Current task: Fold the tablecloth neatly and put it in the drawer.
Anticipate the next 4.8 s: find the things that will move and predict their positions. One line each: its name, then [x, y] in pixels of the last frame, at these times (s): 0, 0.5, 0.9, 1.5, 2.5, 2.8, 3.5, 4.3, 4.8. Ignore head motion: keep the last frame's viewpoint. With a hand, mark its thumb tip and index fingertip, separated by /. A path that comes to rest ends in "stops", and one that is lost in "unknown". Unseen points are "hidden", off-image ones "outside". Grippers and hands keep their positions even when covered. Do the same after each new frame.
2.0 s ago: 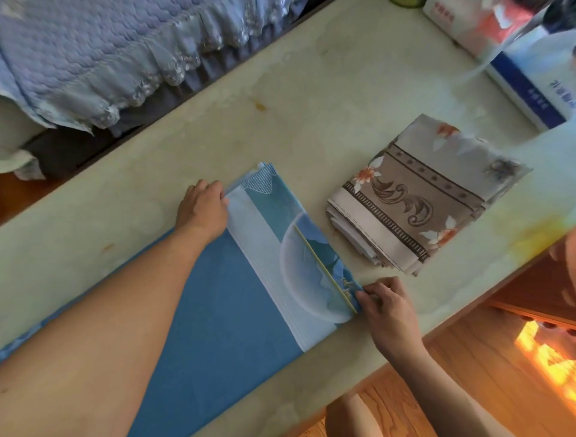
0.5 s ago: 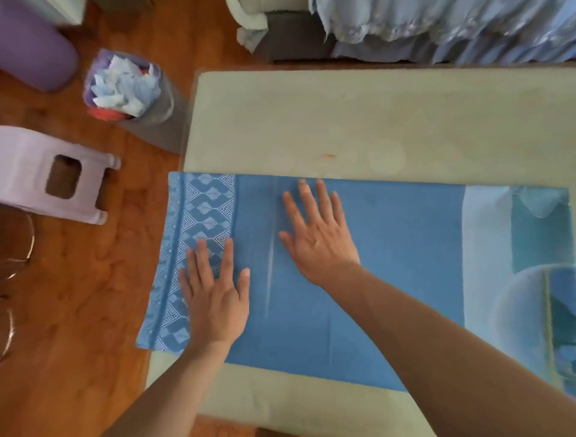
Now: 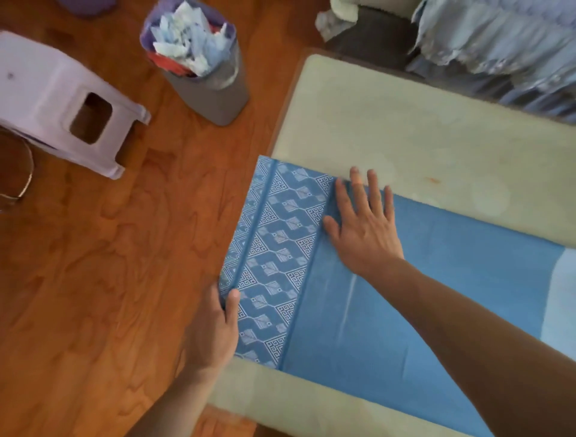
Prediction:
blue patterned tablecloth: [400, 311] [391, 287] [388, 291] [478, 312] [511, 356] [501, 363] [507, 369] [504, 362] [506, 363]
left hand: [235, 285]/[226, 282] [230, 296]/[215, 296] [236, 309]/[249, 306] outside/[440, 331] outside/[407, 377] outside/[403, 384] [423, 398]/[415, 361] [408, 403]/[410, 364] [418, 392]/[412, 355]
right hand: [329, 215]/[343, 180] [284, 232]/[293, 197] [283, 229]/[309, 208] [492, 264]/[483, 267] outside outside outside outside outside

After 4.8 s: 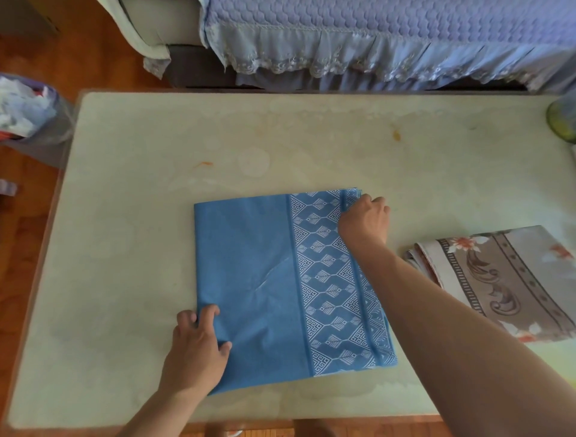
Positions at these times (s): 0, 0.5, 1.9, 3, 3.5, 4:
left hand: [229, 341]/[217, 311] [228, 339]/[216, 312] [221, 357]/[202, 323] [250, 362]/[261, 326] [255, 313]/[259, 278] [242, 377]/[260, 350]
right hand: [356, 212]/[363, 204] [340, 216]/[361, 223] [366, 234]/[370, 237] [314, 230]/[320, 201] [343, 295]/[348, 262] [332, 380]/[322, 333]

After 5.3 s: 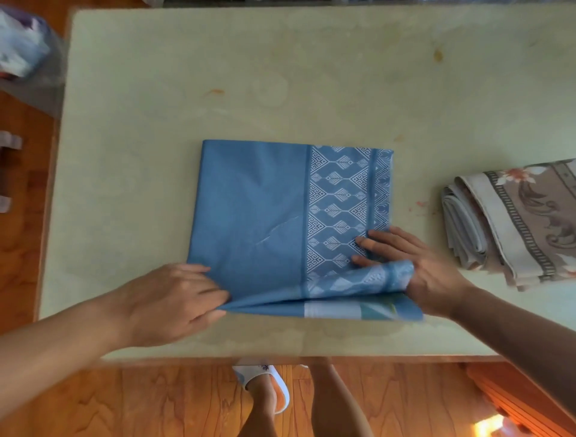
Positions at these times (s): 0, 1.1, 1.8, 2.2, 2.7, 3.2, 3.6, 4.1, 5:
blue patterned tablecloth: [297, 230] [291, 242] [286, 258] [282, 207] [295, 201] [287, 203] [293, 205] [287, 204] [278, 272]
left hand: [224, 303]/[219, 299] [210, 253]/[231, 231] [195, 305]/[213, 282] [189, 195]/[186, 219] [195, 182]/[194, 192] [270, 204]/[259, 168] [260, 204]/[249, 166] [244, 199]/[232, 167] [239, 269]/[228, 231]
right hand: [375, 279]/[356, 254] [397, 264]/[364, 247] [377, 290]/[357, 270] [378, 215]/[378, 235] [380, 208]/[382, 222] [377, 192]/[396, 188] [358, 176]/[376, 151] [309, 200]/[325, 169] [351, 252]/[367, 222]

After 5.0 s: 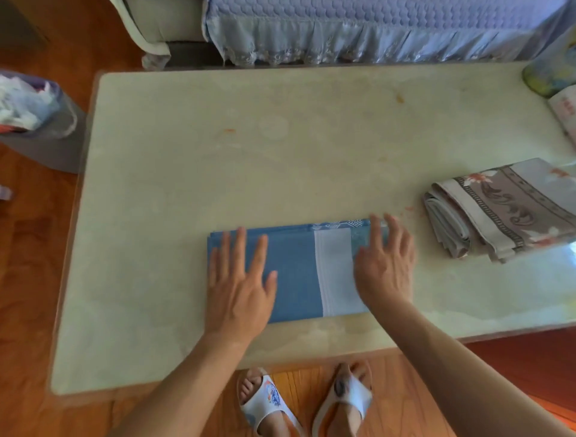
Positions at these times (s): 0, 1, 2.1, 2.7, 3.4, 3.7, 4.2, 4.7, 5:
blue patterned tablecloth: [301, 272] [305, 287] [308, 306] [306, 316] [303, 319] [303, 319] [303, 319] [303, 319] [305, 310]
cream wooden drawer with knob: hidden [256, 343] [256, 343] [256, 343] [249, 341] [249, 359] [250, 413] [253, 428] [316, 375]
left hand: [264, 274]/[251, 242] [224, 288]/[198, 283] [238, 314]/[241, 301] [221, 308]/[218, 305] [258, 359]/[246, 340] [257, 385]/[250, 363] [255, 436]/outside outside [220, 344]/[199, 325]
right hand: [362, 249]/[371, 222] [325, 269]/[328, 261] [326, 298]/[322, 275] [320, 327]/[312, 289] [344, 323]/[347, 336] [346, 328]/[346, 338] [313, 361]/[320, 339] [314, 365]/[320, 341] [329, 362]/[331, 346]

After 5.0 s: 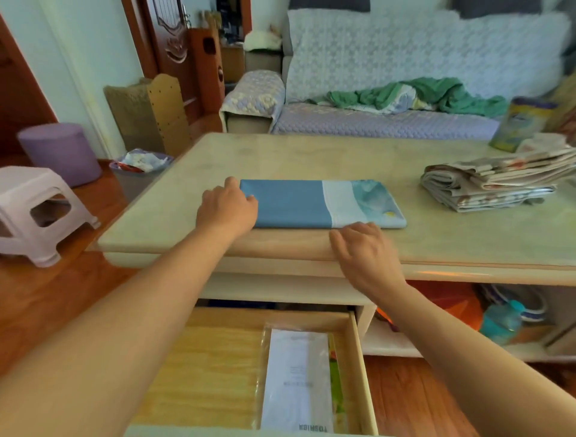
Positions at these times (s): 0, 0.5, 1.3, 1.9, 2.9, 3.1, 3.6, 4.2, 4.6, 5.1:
blue patterned tablecloth: [317, 204] [316, 204] [248, 373] [250, 372] [305, 330] stops
brown floral tablecloth: [502, 171] [502, 171] [502, 171] [502, 171] [502, 171] [502, 171] [497, 169] [424, 114] [359, 228] [363, 228]
white marble-print tablecloth: [481, 196] [481, 196] [481, 196] [481, 196] [481, 196] [481, 196] [481, 196] [481, 196] [486, 170] [462, 174]
left hand: [246, 196]/[233, 191] [240, 199]/[246, 202] [165, 344]/[175, 350] [228, 379]/[217, 340] [376, 226]/[366, 209] [376, 226]/[364, 209] [381, 222]/[363, 208] [375, 183]/[339, 173] [343, 209]/[344, 204] [336, 215]/[325, 191]
right hand: [337, 235]/[340, 239] [391, 212]/[397, 213] [323, 328]/[317, 333] [276, 383]/[282, 345] [498, 199]/[500, 158] [495, 197]/[494, 143] [499, 188]/[495, 172] [478, 110]/[485, 88] [431, 184]/[425, 167] [486, 197]/[457, 165]

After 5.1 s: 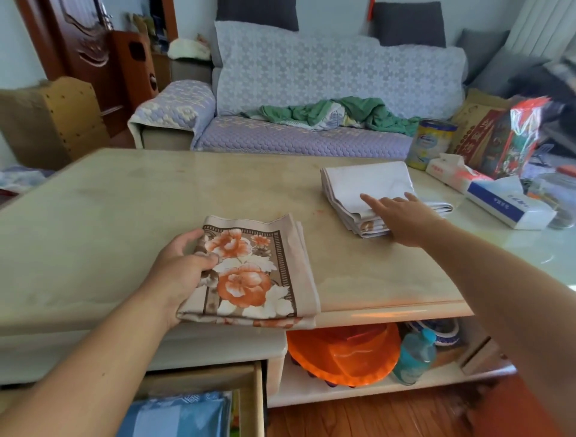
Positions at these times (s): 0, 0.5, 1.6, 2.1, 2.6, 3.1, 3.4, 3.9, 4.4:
white marble-print tablecloth: [373, 196] [373, 192] [361, 193] [312, 74] [143, 386] outside [133, 427] outside outside
left hand: [217, 257]/[208, 226] [215, 256]/[210, 229] [217, 255]/[218, 236] [202, 197]/[175, 174] outside/[19, 398] outside outside outside outside/[115, 432]
right hand: [393, 222]/[363, 189] [391, 198]/[377, 188] [393, 165]/[396, 165] outside/[377, 9] [171, 350]/[162, 346] outside/[150, 435] [189, 418]/[155, 409] outside/[167, 421] outside/[154, 426]

